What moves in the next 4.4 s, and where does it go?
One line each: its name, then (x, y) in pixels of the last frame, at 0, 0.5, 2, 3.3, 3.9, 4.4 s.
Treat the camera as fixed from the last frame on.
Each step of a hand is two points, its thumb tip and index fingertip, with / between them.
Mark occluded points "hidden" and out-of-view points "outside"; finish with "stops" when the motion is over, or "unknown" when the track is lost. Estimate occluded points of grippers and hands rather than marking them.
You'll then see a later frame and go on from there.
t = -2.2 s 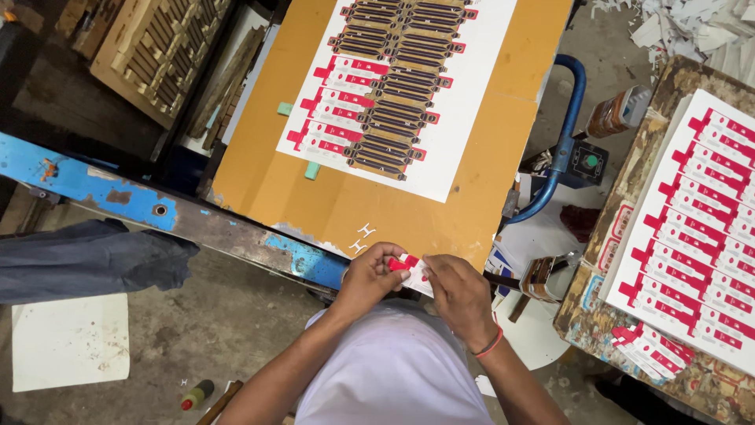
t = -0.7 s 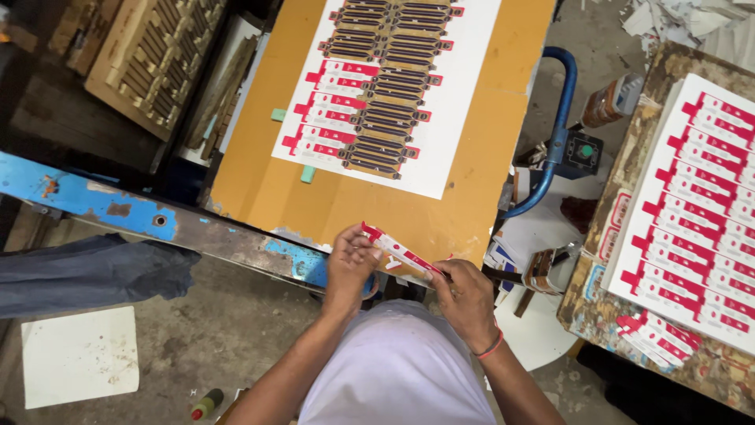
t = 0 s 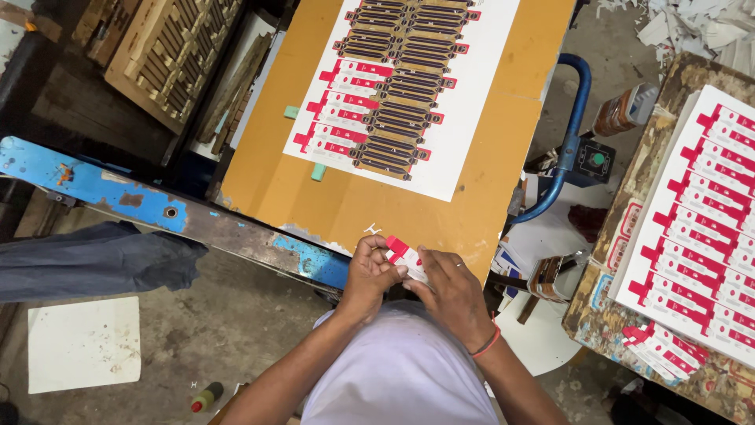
red and white carton blank: (408, 261) (412, 278) (401, 239) (644, 344) stops
red and white carton blank: (355, 77) (355, 77) (355, 77) (355, 77) (355, 77) (336, 81)
left hand: (402, 268)/(390, 244) (402, 270)/(395, 247) (386, 248)/(386, 236) (453, 282)/(456, 272) (368, 246)/(352, 218) (348, 133)/(311, 104)
right hand: (409, 282)/(422, 247) (421, 274)/(418, 264) (432, 223)/(421, 228) (666, 340)/(674, 340) (465, 206)/(463, 201) (361, 86)/(361, 72)

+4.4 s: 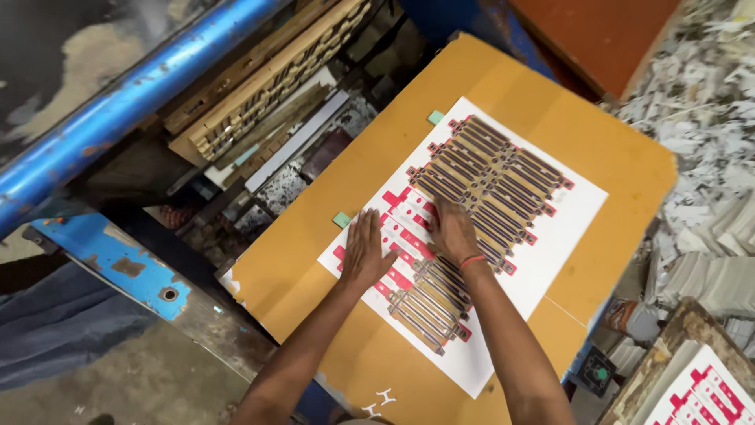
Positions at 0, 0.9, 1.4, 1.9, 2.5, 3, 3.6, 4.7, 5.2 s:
red and white carton blank: (416, 213) (444, 187) (431, 344) (421, 407) outside (352, 386) (356, 405) outside outside
left hand: (397, 251)/(374, 210) (406, 239)/(375, 204) (416, 325)/(424, 310) (396, 372)/(403, 356) (395, 389)/(403, 368) (327, 358)/(328, 330) (341, 377)/(341, 353) outside outside
right hand: (431, 216)/(435, 200) (457, 175)/(461, 179) (452, 334)/(446, 327) outside/(432, 413) outside outside outside outside outside

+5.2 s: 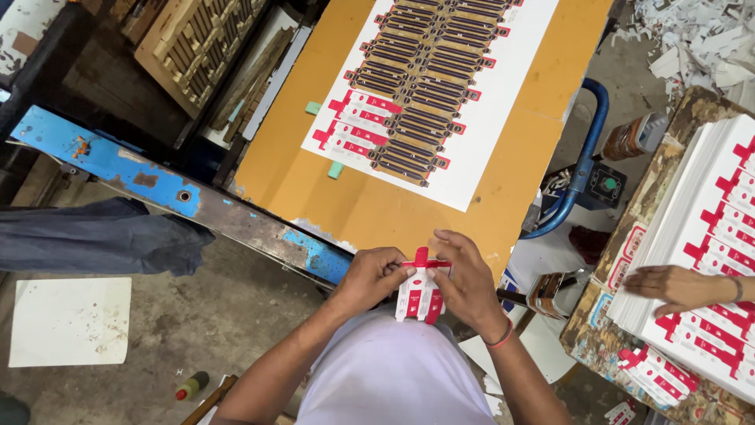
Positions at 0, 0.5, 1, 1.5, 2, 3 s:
red and white carton blank: (421, 287) (421, 287) (421, 288) (418, 285) (369, 228) (303, 141)
left hand: (413, 270)/(406, 271) (411, 270)/(410, 246) (408, 268)/(407, 246) (404, 261)/(403, 261) (338, 216)/(342, 216) (271, 151)/(274, 152)
right hand: (433, 270)/(435, 245) (426, 273)/(422, 248) (426, 271)/(422, 247) (417, 269)/(410, 243) (415, 220)/(416, 215) (417, 229)/(415, 225)

